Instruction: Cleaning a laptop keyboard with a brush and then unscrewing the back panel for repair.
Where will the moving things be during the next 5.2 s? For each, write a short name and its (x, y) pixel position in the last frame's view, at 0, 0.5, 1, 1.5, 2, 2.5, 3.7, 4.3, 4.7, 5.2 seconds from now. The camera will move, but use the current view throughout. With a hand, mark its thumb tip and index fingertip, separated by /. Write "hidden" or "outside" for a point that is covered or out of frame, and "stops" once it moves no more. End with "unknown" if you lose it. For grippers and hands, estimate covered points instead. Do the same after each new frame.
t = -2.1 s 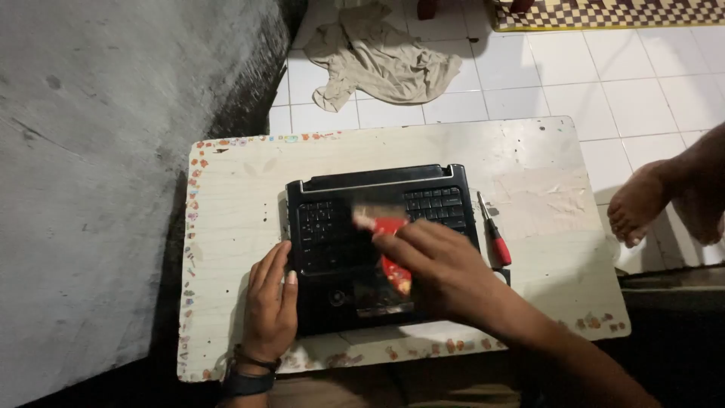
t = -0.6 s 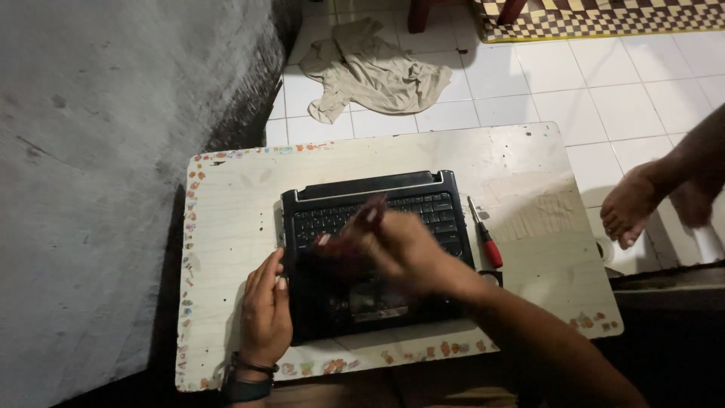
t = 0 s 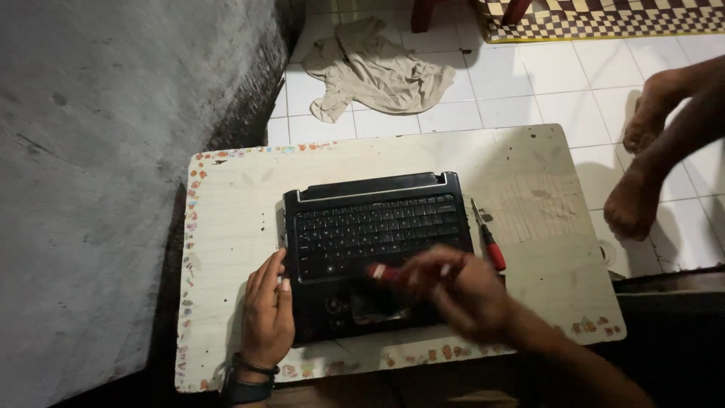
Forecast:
red-handled paintbrush: (399, 275) (418, 296) (434, 274) (442, 254) (463, 230) (487, 223) (392, 303) (345, 235) (324, 222) (352, 192)
left hand: (285, 281)/(282, 251) (286, 281)/(282, 250) (287, 280)/(282, 250) (287, 281)/(283, 250) (287, 281)/(282, 250) (288, 281)/(281, 249) (287, 280)/(283, 250) (284, 282)/(279, 250) (281, 280)/(252, 244) (279, 278)/(249, 243)
right hand: (418, 279)/(403, 281) (447, 297)/(432, 301) (451, 288)/(429, 273) (447, 275)/(433, 246) (470, 241)/(457, 216) (498, 238)/(488, 222) (413, 313)/(378, 297) (358, 278)/(334, 245) (344, 274)/(313, 234) (365, 210)/(353, 201)

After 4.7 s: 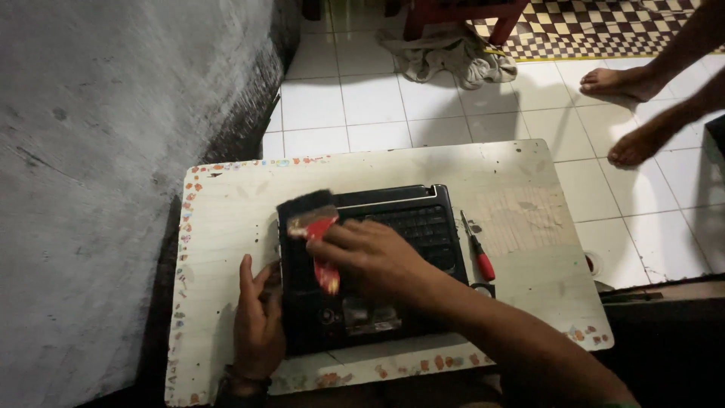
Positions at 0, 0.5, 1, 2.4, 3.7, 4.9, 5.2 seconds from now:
red-handled paintbrush: (317, 233) (345, 204) (309, 227) (455, 217) (439, 263) (433, 258) (446, 231)
right hand: (337, 285)/(307, 245) (357, 221)/(345, 212) (332, 252)/(297, 229) (472, 233)/(458, 218) (471, 272)/(456, 263) (440, 298)/(438, 263) (448, 263)/(447, 237)

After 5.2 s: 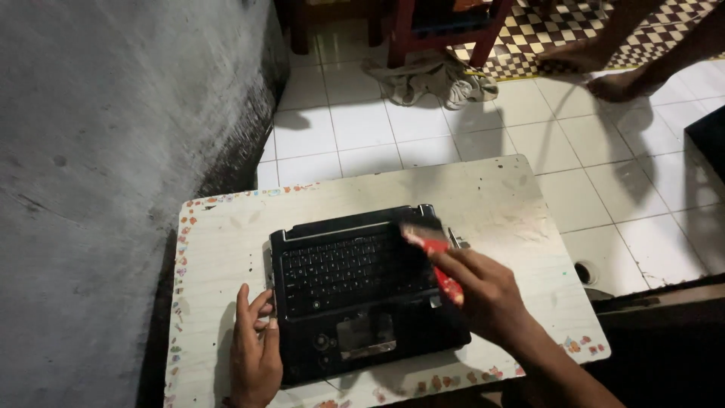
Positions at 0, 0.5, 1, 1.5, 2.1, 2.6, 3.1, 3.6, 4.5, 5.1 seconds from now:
red-handled paintbrush: (432, 249) (426, 275) (418, 313) (436, 253) (414, 294) (417, 273) (426, 261) (394, 295) (389, 302) (396, 304)
left hand: (271, 319)/(243, 283) (271, 319)/(242, 283) (270, 315)/(240, 283) (272, 320)/(245, 283) (272, 320)/(254, 284) (278, 320)/(273, 290) stops
right hand: (436, 281)/(432, 255) (430, 314)/(421, 283) (473, 322)/(434, 310) (452, 271)/(443, 257) (439, 310)/(424, 297) (434, 302)/(428, 279) (429, 294)/(426, 268) (409, 325)/(400, 303) (403, 332)/(401, 312) (418, 338)/(402, 315)

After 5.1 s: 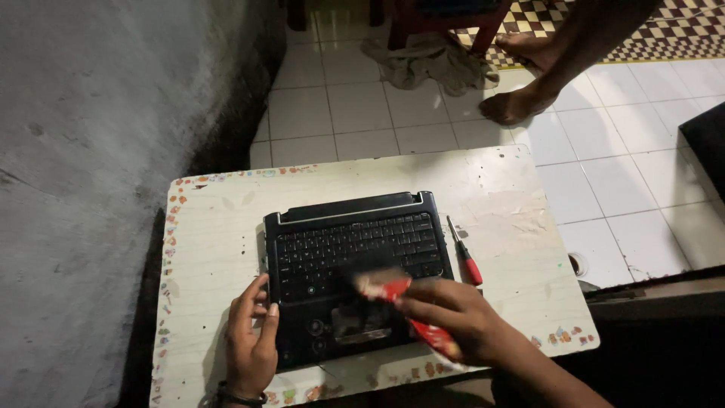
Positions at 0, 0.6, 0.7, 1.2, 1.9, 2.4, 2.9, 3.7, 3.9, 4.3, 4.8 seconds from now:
red-handled paintbrush: (394, 292) (419, 247) (393, 273) (417, 237) (348, 289) (380, 274) (321, 257) (506, 234) stops
left hand: (272, 307)/(265, 276) (272, 307)/(265, 276) (272, 306)/(265, 275) (267, 303)/(263, 274) (253, 308)/(260, 274) (255, 307)/(257, 274) (250, 311)/(258, 274) (271, 297)/(255, 270) (278, 299)/(259, 272) (278, 303)/(242, 280) (271, 300)/(241, 278)
right hand: (416, 326)/(400, 304) (425, 278)/(416, 257) (397, 304)/(391, 286) (426, 262)/(422, 241) (336, 307)/(333, 300) (389, 273)/(386, 272) (341, 246)/(308, 234) (512, 262)/(496, 217) (524, 275)/(501, 235) (518, 282)/(502, 238) (517, 288)/(501, 241)

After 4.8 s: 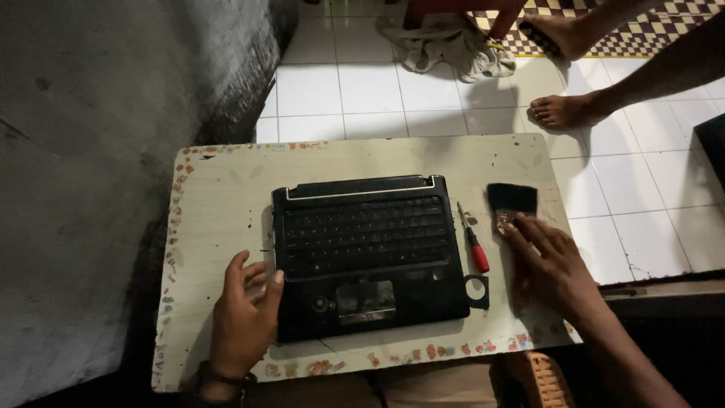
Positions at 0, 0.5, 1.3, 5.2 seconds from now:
red-handled paintbrush: (517, 228) (517, 233) (517, 233) (628, 189)
black laptop base: (367, 256) (367, 256) (365, 258) (373, 239)
left hand: (278, 273)/(247, 251) (285, 273)/(272, 248) (303, 248)/(299, 231) (271, 270)/(266, 244)
right hand: (522, 277)/(511, 229) (462, 264)/(466, 234) (434, 258)/(455, 223) (676, 237)/(664, 222)

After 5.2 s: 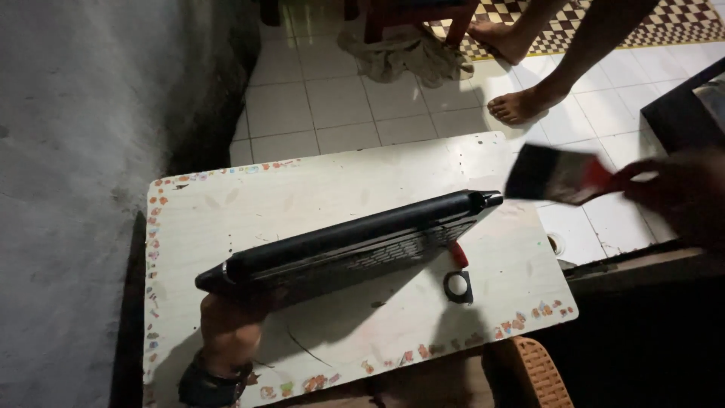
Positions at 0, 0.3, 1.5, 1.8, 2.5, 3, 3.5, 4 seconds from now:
red-handled paintbrush: (583, 178) (521, 224) (508, 237) stops
black laptop base: (353, 252) (352, 256) (377, 305) (363, 274) (350, 262) (351, 255) (347, 258) (344, 256)
left hand: (254, 295)/(247, 269) (234, 298)/(236, 272) (282, 315)/(296, 311) (264, 298)/(299, 275) (261, 298)/(241, 244) (258, 274)/(249, 260) (285, 279)/(265, 264) (286, 283)/(253, 270)
right hand: (632, 218)/(620, 204) (545, 253)/(540, 246) (471, 251)/(444, 237) (452, 238)/(436, 215) (431, 231)/(420, 212) (429, 231)/(417, 210) (421, 233)/(409, 217) (409, 235)/(407, 208)

